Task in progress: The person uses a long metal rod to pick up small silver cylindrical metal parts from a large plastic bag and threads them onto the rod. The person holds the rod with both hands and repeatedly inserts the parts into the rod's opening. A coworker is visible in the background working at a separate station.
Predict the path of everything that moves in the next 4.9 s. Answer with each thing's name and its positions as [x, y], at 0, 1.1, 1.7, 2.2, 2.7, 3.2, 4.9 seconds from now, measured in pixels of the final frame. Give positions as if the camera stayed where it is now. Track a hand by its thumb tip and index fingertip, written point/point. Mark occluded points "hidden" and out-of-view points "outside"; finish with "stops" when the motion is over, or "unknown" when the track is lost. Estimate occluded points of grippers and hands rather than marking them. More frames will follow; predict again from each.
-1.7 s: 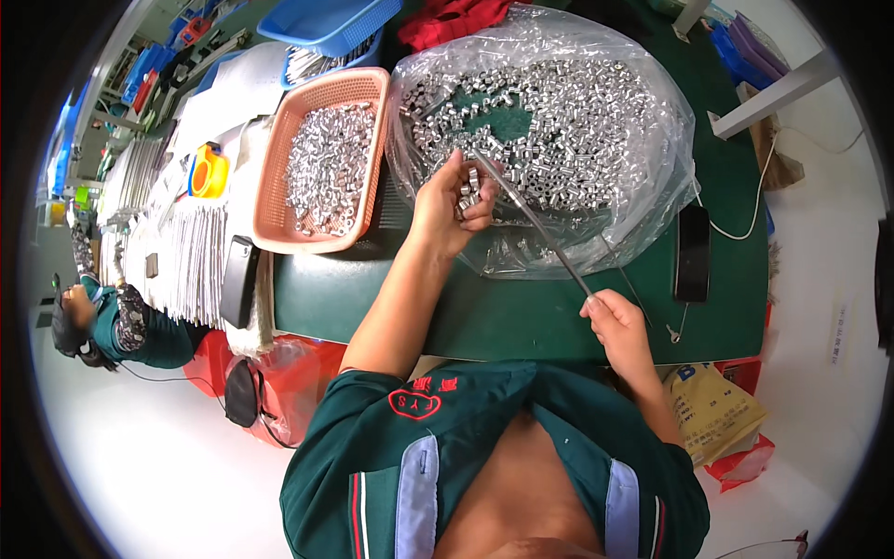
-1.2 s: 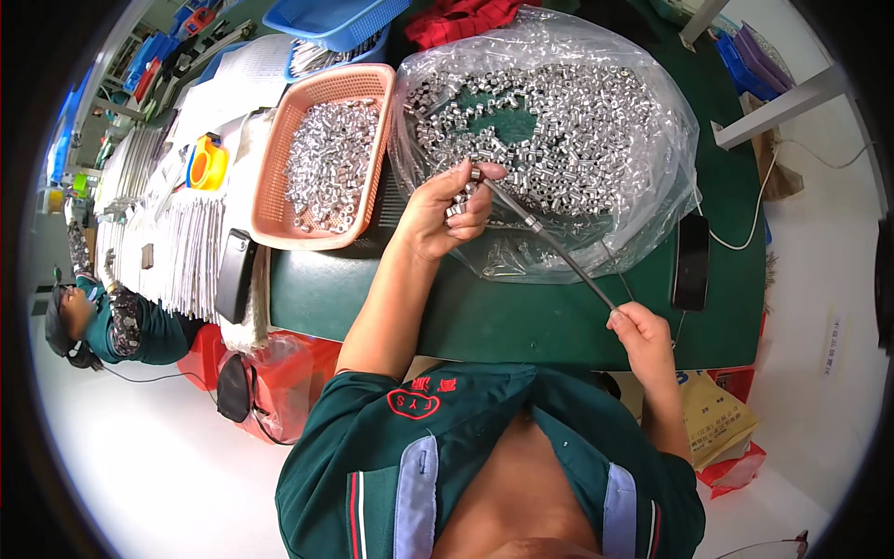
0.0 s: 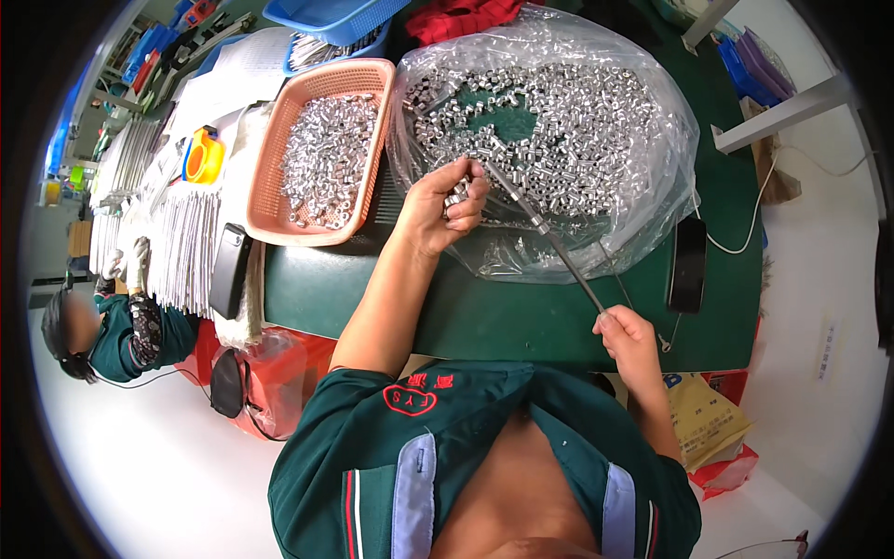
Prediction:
handful of small silver metal parts: [458, 193] [470, 213] [471, 210] [458, 200] [465, 207] [459, 198] [474, 196]
left hand: [456, 158]/[475, 170] [470, 158]/[493, 191] [462, 156]/[496, 186] [462, 166]/[495, 173] [480, 171]/[489, 177] [451, 159]/[471, 169] [462, 159]/[486, 158]
right hand: [603, 318]/[599, 334] [623, 316]/[627, 320] [601, 318]/[600, 325] [610, 315]/[607, 326] [610, 315]/[610, 322] [604, 308]/[599, 326] [601, 318]/[598, 327]

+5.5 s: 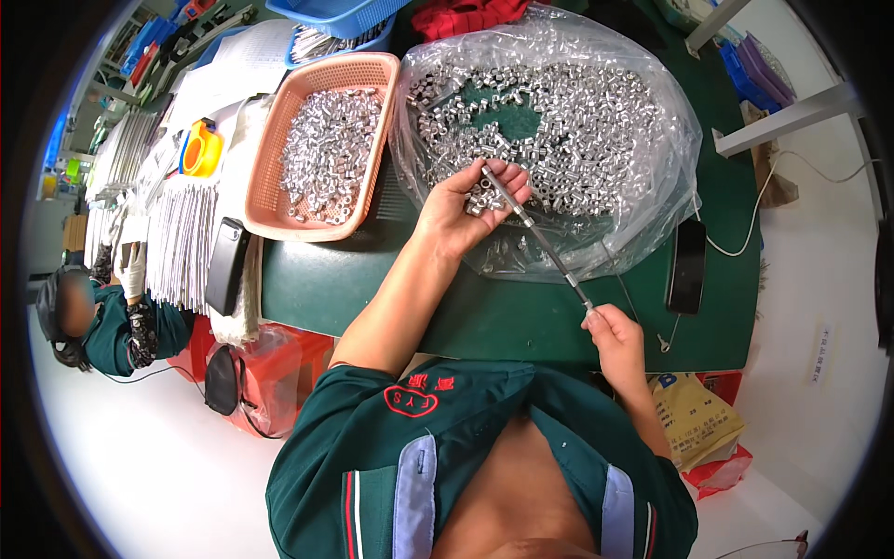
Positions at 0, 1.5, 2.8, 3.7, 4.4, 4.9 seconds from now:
long metal rod: [539, 235] [545, 252] [534, 246] [542, 236] [533, 253] [528, 255]
handful of small silver metal parts: [483, 197] [468, 189] [460, 179] [493, 201] [465, 177] [473, 179]
left hand: [470, 157]/[499, 165] [472, 162]/[470, 145] [467, 167]/[457, 145] [492, 169]/[510, 170] [434, 139]/[479, 141] [443, 143]/[480, 151]
right hand: [592, 315]/[590, 324] [616, 322]/[621, 328] [590, 322]/[591, 325] [581, 306]/[577, 316] [600, 327]/[599, 333] [593, 329]/[595, 333]

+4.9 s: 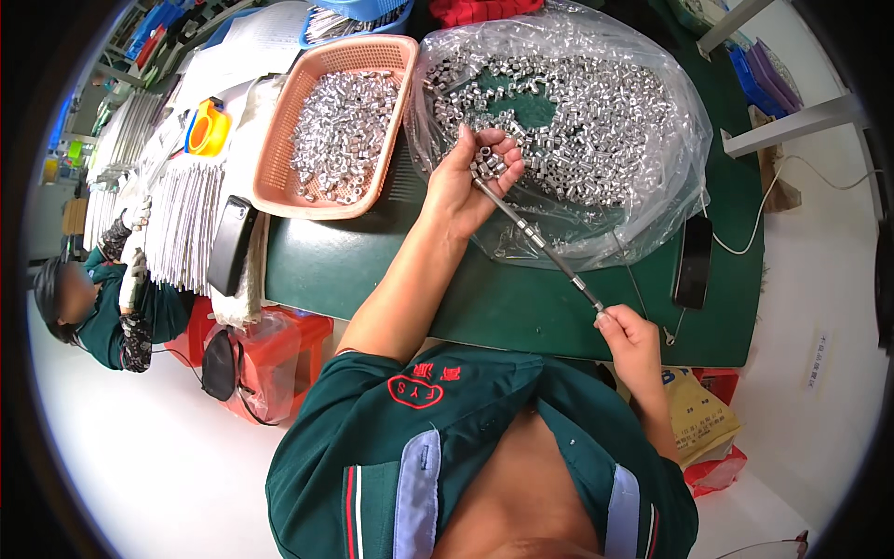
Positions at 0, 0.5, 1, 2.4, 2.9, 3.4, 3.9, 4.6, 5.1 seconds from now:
long metal rod: [539, 242] [534, 239] [536, 242] [534, 235] [532, 229] [557, 205] [557, 235] [550, 241] [545, 232]
left hand: [459, 126]/[496, 136] [459, 130]/[482, 138] [471, 134]/[489, 133] [479, 137]/[496, 142] [455, 134]/[487, 165] [445, 133]/[508, 140] [466, 125]/[515, 136] [476, 133]/[510, 147] [463, 130]/[501, 139]
right hand: [602, 318]/[603, 322] [596, 319]/[594, 324] [593, 322]/[591, 326] [588, 314]/[582, 329] [588, 304]/[584, 315] [599, 296]/[590, 315] [615, 312]/[611, 324] [616, 313]/[617, 319] [605, 305]/[608, 310]

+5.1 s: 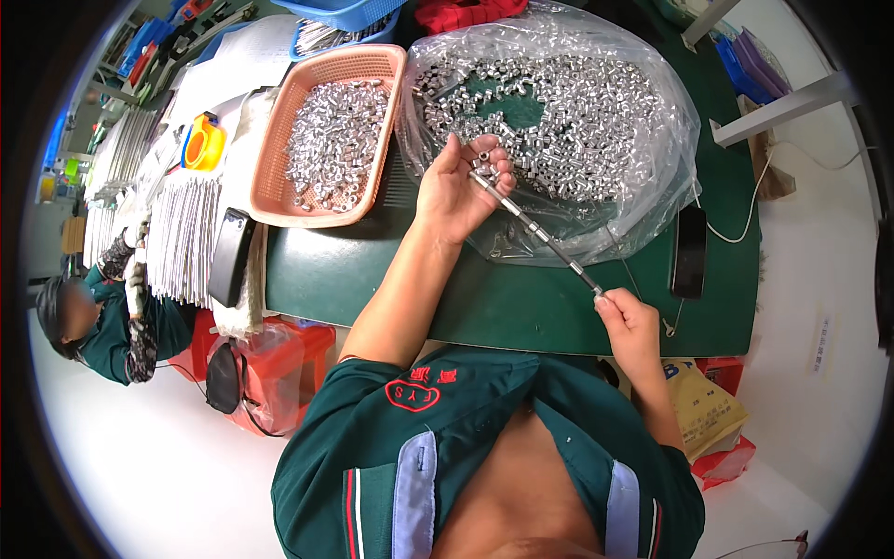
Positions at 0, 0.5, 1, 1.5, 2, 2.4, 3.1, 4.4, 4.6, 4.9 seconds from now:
long metal rod: [539, 232] [548, 229] [549, 230] [549, 230] [538, 226] [532, 224] [560, 229] [557, 226] [556, 229] [556, 233]
handful of small silver metal parts: [485, 169] [488, 165] [495, 170] [494, 177] [498, 182] [485, 189] [479, 172] [483, 179] stops
left hand: [453, 135]/[490, 142] [466, 140]/[484, 128] [473, 144]/[499, 135] [481, 149]/[506, 150] [477, 144]/[500, 152] [462, 145]/[483, 157] [478, 150]/[489, 134] [476, 144]/[504, 137] [483, 147]/[506, 138] [490, 153]/[503, 139]
right hand: [602, 300]/[605, 306] [606, 308]/[606, 317] [606, 306]/[607, 315] [609, 303]/[610, 309] [593, 306]/[589, 324] [582, 297]/[578, 311] [607, 308]/[601, 323] [614, 305]/[612, 314] stops

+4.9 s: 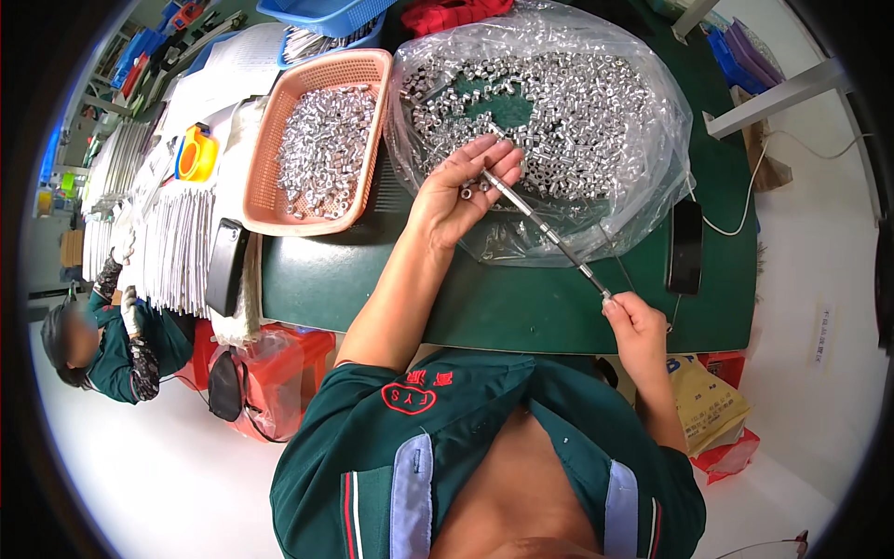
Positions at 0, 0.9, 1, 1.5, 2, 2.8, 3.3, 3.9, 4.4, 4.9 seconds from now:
long metal rod: [549, 232] [541, 239] [540, 242] [535, 228] [532, 228] [523, 220] [532, 216] [539, 239] stops
left hand: [479, 153]/[493, 138] [476, 163]/[472, 126] [475, 163]/[469, 129] [472, 150]/[477, 133] [470, 147]/[482, 134] [471, 150]/[491, 151] [441, 141]/[485, 137] [464, 143]/[497, 143] [459, 142]/[502, 144] [464, 142]/[509, 145]
right hand: [610, 303]/[612, 308] [604, 312]/[604, 318] [603, 313]/[604, 319] [584, 305]/[581, 319] [577, 298]/[573, 313] [571, 295]/[566, 315] [581, 295]/[578, 313] [608, 305]/[609, 310] [602, 307]/[601, 317] [603, 305]/[602, 314]

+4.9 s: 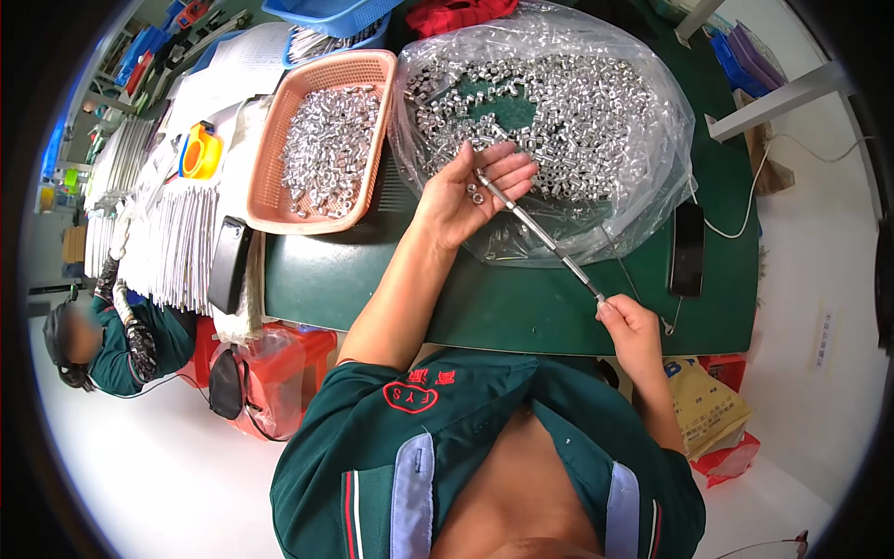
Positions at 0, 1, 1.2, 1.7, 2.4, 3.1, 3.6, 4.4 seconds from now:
handful of small silver metal parts: [475, 191] [493, 206] [483, 195] [464, 184] [471, 193] [461, 176] hidden hidden
left hand: [467, 143]/[512, 147] [472, 151]/[507, 166] [446, 140]/[514, 146] [450, 136]/[483, 129] [476, 152]/[497, 146] [448, 141]/[478, 130] [473, 149]/[491, 134] [462, 151]/[497, 152]
right hand: [604, 307]/[604, 315] [582, 305]/[580, 316] [588, 300]/[587, 310] [601, 317]/[603, 323] [614, 312]/[619, 316] [593, 317]/[593, 324] [597, 312]/[599, 317] [584, 301]/[581, 314]

